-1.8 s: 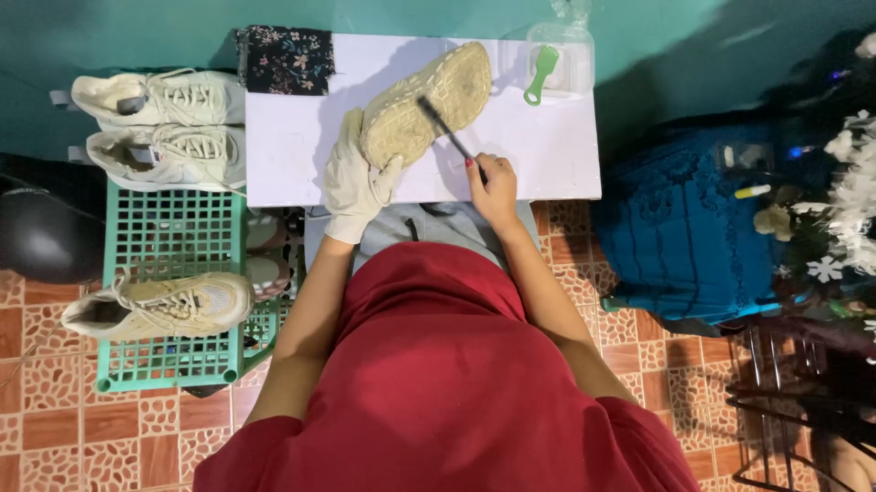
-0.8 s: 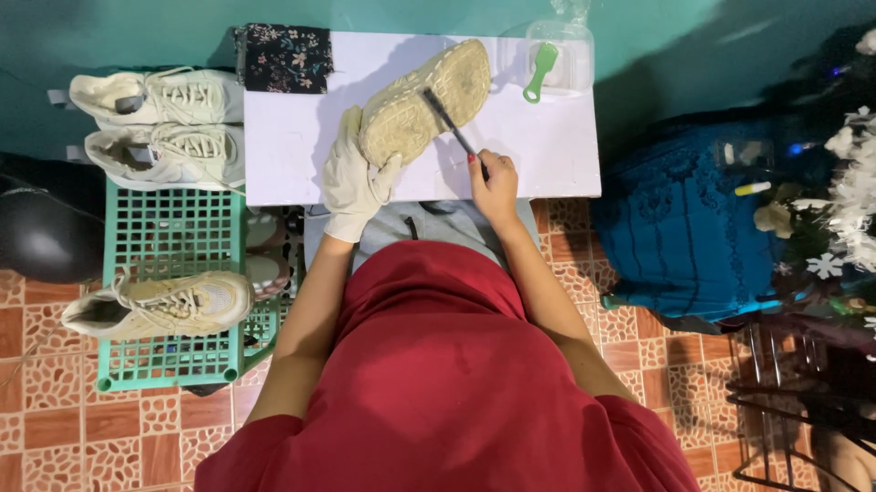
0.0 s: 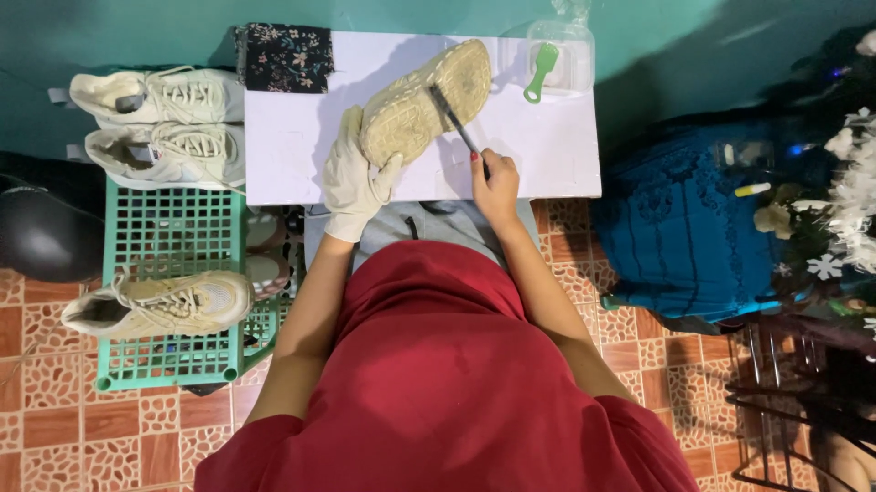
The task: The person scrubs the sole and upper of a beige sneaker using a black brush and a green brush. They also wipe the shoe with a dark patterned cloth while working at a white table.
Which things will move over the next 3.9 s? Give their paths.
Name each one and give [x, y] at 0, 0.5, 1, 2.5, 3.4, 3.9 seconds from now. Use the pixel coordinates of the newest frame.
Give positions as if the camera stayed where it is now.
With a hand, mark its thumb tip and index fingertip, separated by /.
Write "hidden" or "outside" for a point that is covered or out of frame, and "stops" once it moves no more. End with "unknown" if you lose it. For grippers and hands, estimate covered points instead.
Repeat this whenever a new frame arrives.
right hand: [475, 153]/[476, 171] [472, 156]/[474, 171] [465, 164]/[466, 163] [481, 133]/[474, 129] [490, 147]/[484, 147] [491, 144]/[489, 150]

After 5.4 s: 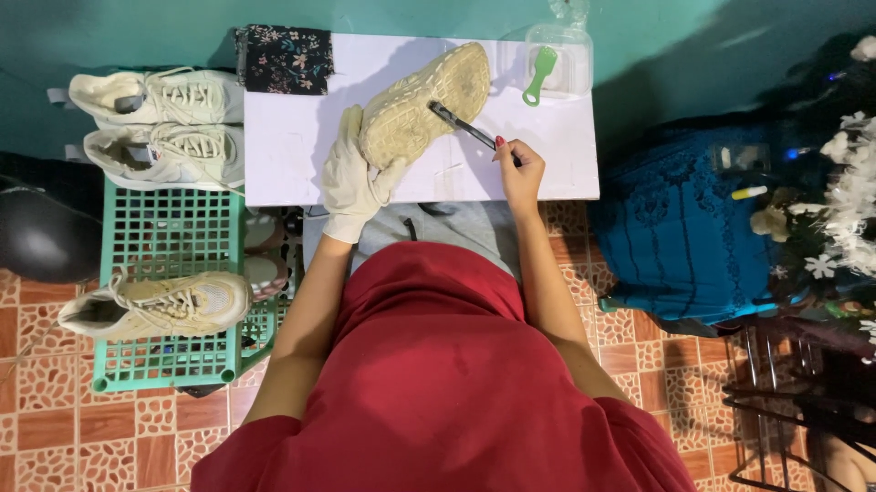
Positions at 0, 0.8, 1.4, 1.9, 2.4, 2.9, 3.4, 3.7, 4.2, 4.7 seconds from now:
black brush: [475, 133] [473, 129] [478, 126] [470, 140] [481, 126] [460, 145] [469, 134] [464, 138] [470, 135] [472, 135]
left hand: [408, 161]/[357, 109] [399, 156]/[354, 109] [393, 151]/[353, 107] [387, 148]/[351, 106] [384, 145]/[354, 105] [376, 146]/[352, 105] [399, 157]/[356, 104] [408, 163]/[363, 105] stops
right hand: [501, 137]/[496, 160] [493, 146]/[488, 158] [496, 144]/[492, 160] [489, 151]/[491, 170] [500, 145]/[495, 161] [479, 156]/[483, 172] [487, 148]/[487, 164] [481, 152]/[484, 166] [489, 150]/[489, 165] [491, 150]/[489, 165]

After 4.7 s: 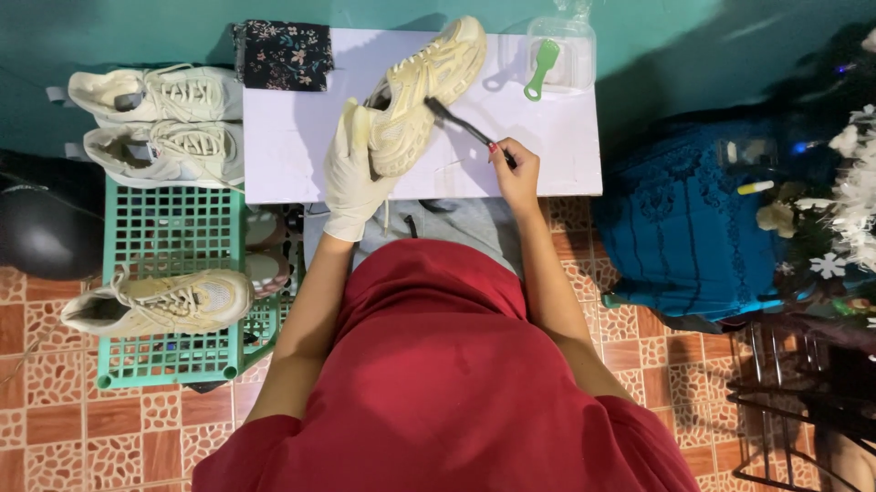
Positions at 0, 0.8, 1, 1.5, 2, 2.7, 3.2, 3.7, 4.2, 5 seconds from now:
black brush: [472, 130] [470, 132] [476, 125] [476, 127] [470, 133] [468, 139] [468, 137] [486, 118] [489, 114] [472, 129]
left hand: [404, 160]/[361, 107] [405, 163]/[348, 104] [404, 160]/[346, 104] [406, 160]/[349, 106] [406, 159]/[344, 105] [405, 159]/[344, 105] [405, 159]/[344, 105] [404, 158]/[343, 105] [404, 160]/[347, 105] [405, 162]/[357, 109]

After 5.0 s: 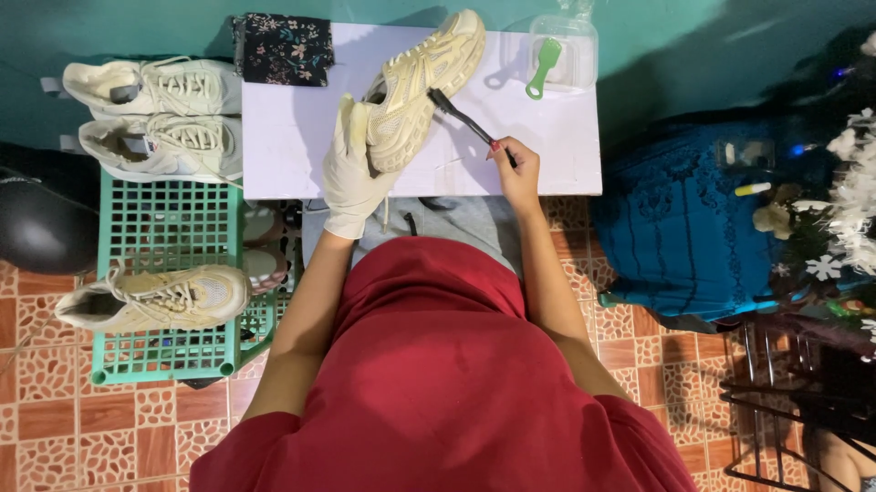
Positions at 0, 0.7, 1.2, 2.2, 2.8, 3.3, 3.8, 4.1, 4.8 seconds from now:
black brush: [474, 126] [479, 119] [466, 126] [458, 165] [462, 148] [462, 149] [467, 140] [471, 134] [475, 127]

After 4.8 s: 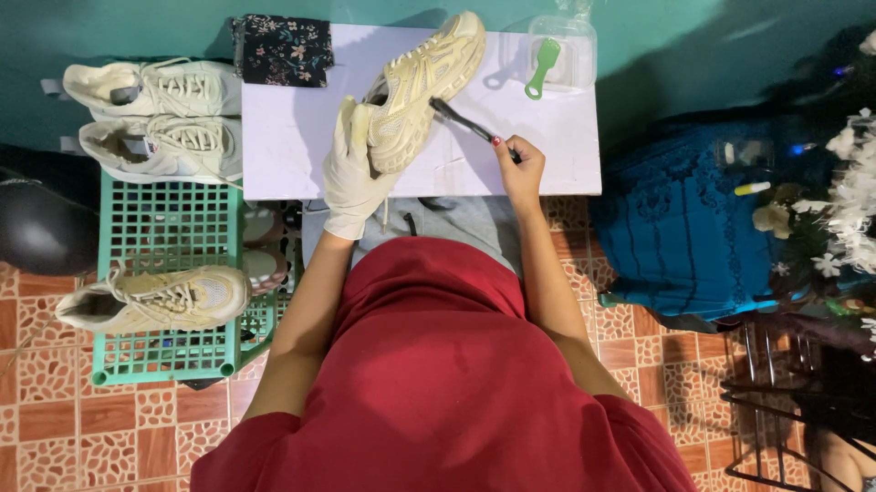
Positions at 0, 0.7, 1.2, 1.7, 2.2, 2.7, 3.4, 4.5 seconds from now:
beige sneaker: [420, 89] [421, 90] [422, 89] [422, 89] [422, 89] [422, 89] [423, 89] [434, 107]
black brush: [475, 127] [473, 130] [478, 123] [485, 116] [480, 122] [467, 126] [476, 111] [502, 100]
left hand: [406, 160]/[361, 105] [408, 161]/[362, 106] [407, 162]/[362, 106] [406, 162]/[361, 106] [406, 161]/[361, 105] [407, 162]/[362, 106] [407, 162]/[364, 107] [411, 159]/[400, 122]
right hand: [494, 136]/[504, 163] [492, 140]/[503, 163] [498, 136]/[503, 160] [506, 133]/[505, 159] [501, 135]/[501, 159] [486, 146]/[490, 158] [494, 138]/[492, 150] [513, 132]/[504, 148]

